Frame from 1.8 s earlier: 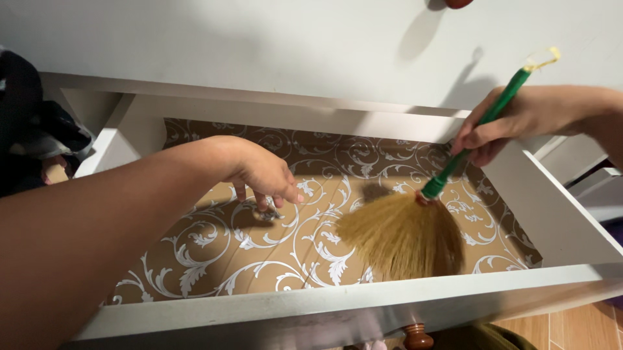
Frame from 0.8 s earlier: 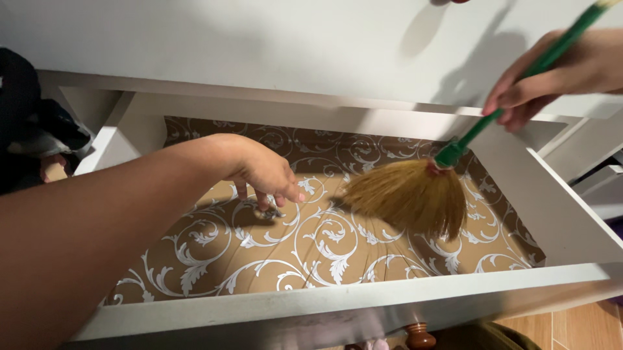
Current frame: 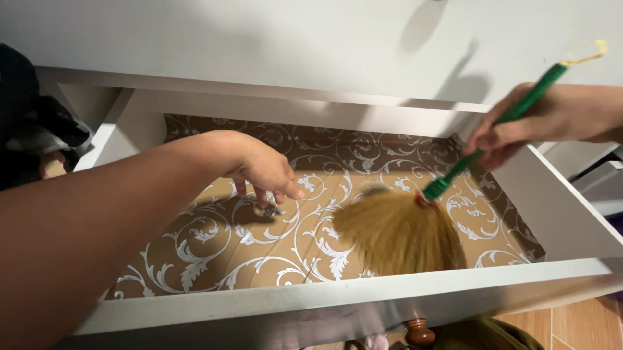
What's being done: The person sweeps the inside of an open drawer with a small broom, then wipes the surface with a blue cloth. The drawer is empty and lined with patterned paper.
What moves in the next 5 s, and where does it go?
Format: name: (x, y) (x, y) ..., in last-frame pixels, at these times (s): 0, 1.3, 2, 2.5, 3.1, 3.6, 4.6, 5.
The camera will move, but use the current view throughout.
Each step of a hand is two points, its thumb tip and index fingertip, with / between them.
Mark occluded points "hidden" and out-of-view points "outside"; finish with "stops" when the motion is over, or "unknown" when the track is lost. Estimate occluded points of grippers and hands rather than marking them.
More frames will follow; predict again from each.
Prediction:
small straw broom with green handle: (430, 193) (465, 158) (402, 169) (439, 143) (405, 137) (428, 159) (369, 186) (459, 153)
right hand: (490, 141)/(479, 142) (479, 139)/(479, 139) (422, 166)/(415, 158) (510, 139)/(503, 133) (468, 145)/(454, 135) (493, 169)/(471, 162) (423, 196)/(410, 194) (527, 159)/(510, 159)

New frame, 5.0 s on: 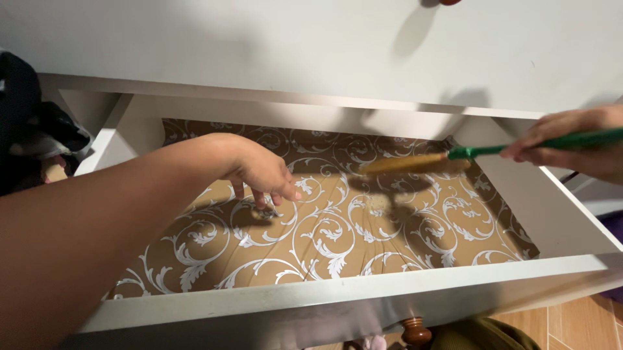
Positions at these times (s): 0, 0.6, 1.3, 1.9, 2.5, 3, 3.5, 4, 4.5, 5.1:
small straw broom with green handle: (454, 154) (443, 146) (408, 226) stops
blue cloth: hidden hidden hidden outside outside outside outside outside (585, 172) (485, 195)
left hand: (300, 197)/(295, 195) (300, 202)/(292, 199) (322, 193)/(309, 188) (492, 176)/(468, 171) outside outside outside outside/(584, 180) (443, 123)/(420, 106) (393, 196)/(382, 196)
right hand: (520, 159)/(503, 160) (497, 165)/(490, 156) (470, 197)/(459, 161) outside/(613, 206) outside outside outside outside (569, 128)/(564, 106) (455, 184)/(450, 154)

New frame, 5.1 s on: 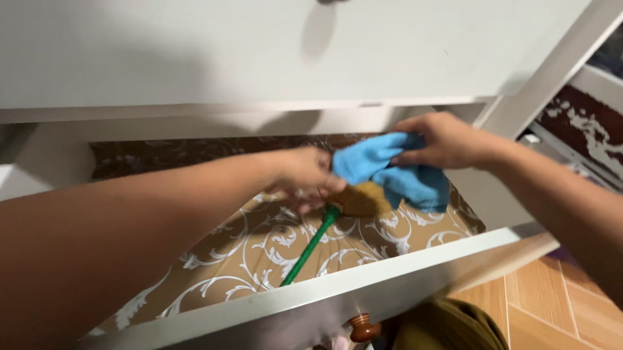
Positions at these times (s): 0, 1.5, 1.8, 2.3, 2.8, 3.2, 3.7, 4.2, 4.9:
small straw broom with green handle: (333, 211) (259, 168) (254, 190) (248, 170) (241, 177) (231, 177) (241, 178) (244, 181) (364, 161)
blue cloth: (397, 170) (405, 182) (372, 202) (368, 165) (341, 168) (312, 204) (326, 207) (332, 215) (502, 153)
left hand: (340, 186)/(332, 187) (231, 157)/(211, 178) (229, 177)/(212, 196) (207, 155)/(214, 173) (204, 162)/(209, 175) (203, 163)/(198, 181) (211, 163)/(206, 183) (216, 167)/(215, 185) (316, 141)/(321, 160)
right hand: (394, 165)/(388, 138) (391, 162)/(395, 144) (366, 197)/(363, 185) (367, 148)/(373, 138) (363, 130)/(359, 130) (340, 228)/(302, 193) (339, 211)/(319, 198) (337, 215)/(322, 194) (481, 142)/(470, 122)

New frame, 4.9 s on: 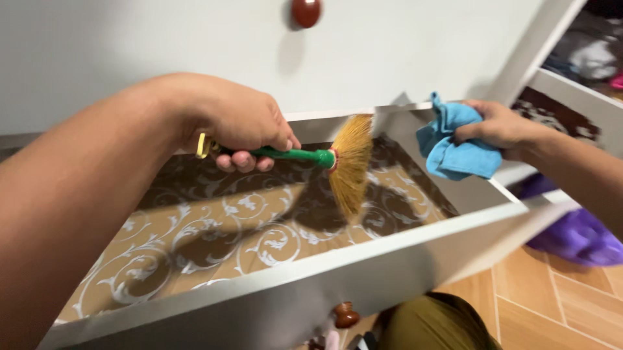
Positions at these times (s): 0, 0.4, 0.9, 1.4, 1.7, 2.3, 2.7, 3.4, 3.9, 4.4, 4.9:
small straw broom with green handle: (326, 158) (429, 146) (576, 131) (605, 144) (598, 146) (584, 144) (560, 142) (479, 129) (315, 135) (218, 183) (212, 187)
blue cloth: (458, 144) (542, 165) outside outside outside outside (620, 331) outside (471, 128) (397, 211) (345, 219)
left hand: (288, 145)/(296, 161) (387, 121)/(382, 143) (531, 97)/(512, 110) (567, 109)/(549, 118) (560, 106)/(539, 120) (542, 106)/(528, 120) (511, 109)/(504, 121) (422, 101)/(427, 115) (272, 120)/(271, 137) (173, 172)/(187, 182) (168, 176)/(182, 187)
right hand: (456, 138)/(445, 121) (546, 160)/(537, 137) outside outside outside/(622, 300) outside outside outside (501, 102)/(483, 102) (402, 210)/(384, 184) (346, 218)/(328, 191)

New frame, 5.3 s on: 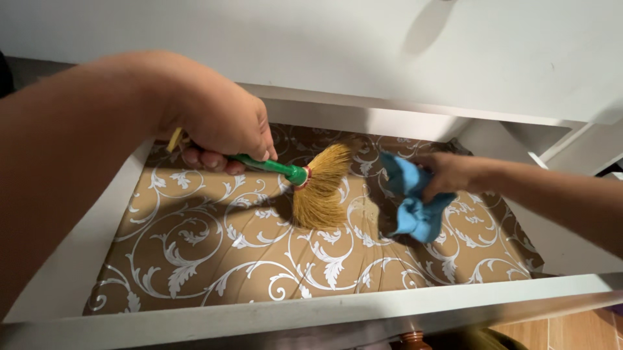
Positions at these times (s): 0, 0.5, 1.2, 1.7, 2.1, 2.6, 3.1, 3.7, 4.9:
small straw broom with green handle: (298, 175) (292, 176) (312, 175) (448, 164) (616, 200) outside outside (490, 175) (418, 216)
blue cloth: (415, 199) (386, 225) (389, 220) (604, 198) outside outside outside outside outside
left hand: (258, 154)/(262, 167) (254, 154)/(247, 171) (270, 157)/(273, 174) (400, 131)/(394, 148) (564, 156)/(544, 173) outside/(607, 191) (613, 177)/(588, 195) (457, 140)/(430, 152) (386, 190)/(370, 207)
right hand: (420, 206)/(406, 170) (391, 238)/(351, 204) (374, 216)/(355, 193) (588, 187)/(578, 170) outside outside outside outside outside

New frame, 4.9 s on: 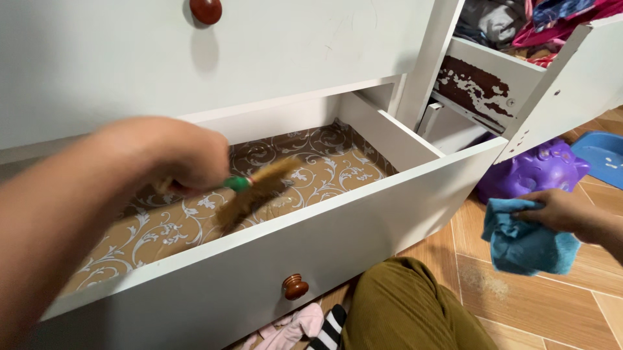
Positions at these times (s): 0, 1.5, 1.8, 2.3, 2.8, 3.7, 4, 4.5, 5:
small straw broom with green handle: (239, 184) (199, 183) (182, 178) (174, 169) (168, 169) (166, 172) (166, 173) (171, 175) (200, 157)
blue cloth: (528, 238) (368, 153) (357, 205) (317, 197) (302, 184) (280, 210) (283, 211) (301, 208) (466, 107)
left hand: (202, 174)/(194, 192) (156, 181)/(157, 205) (129, 180)/(160, 187) (123, 172)/(141, 184) (117, 169)/(138, 184) (125, 170)/(114, 194) (129, 174)/(125, 190) (128, 175)/(139, 186) (141, 160)/(157, 165)
right hand: (519, 217)/(514, 208) (355, 134)/(363, 131) (364, 221)/(349, 208) (304, 202)/(290, 188) (294, 184)/(279, 176) (263, 217)/(252, 195) (268, 208)/(251, 196) (282, 204)/(267, 188) (443, 107)/(435, 94)

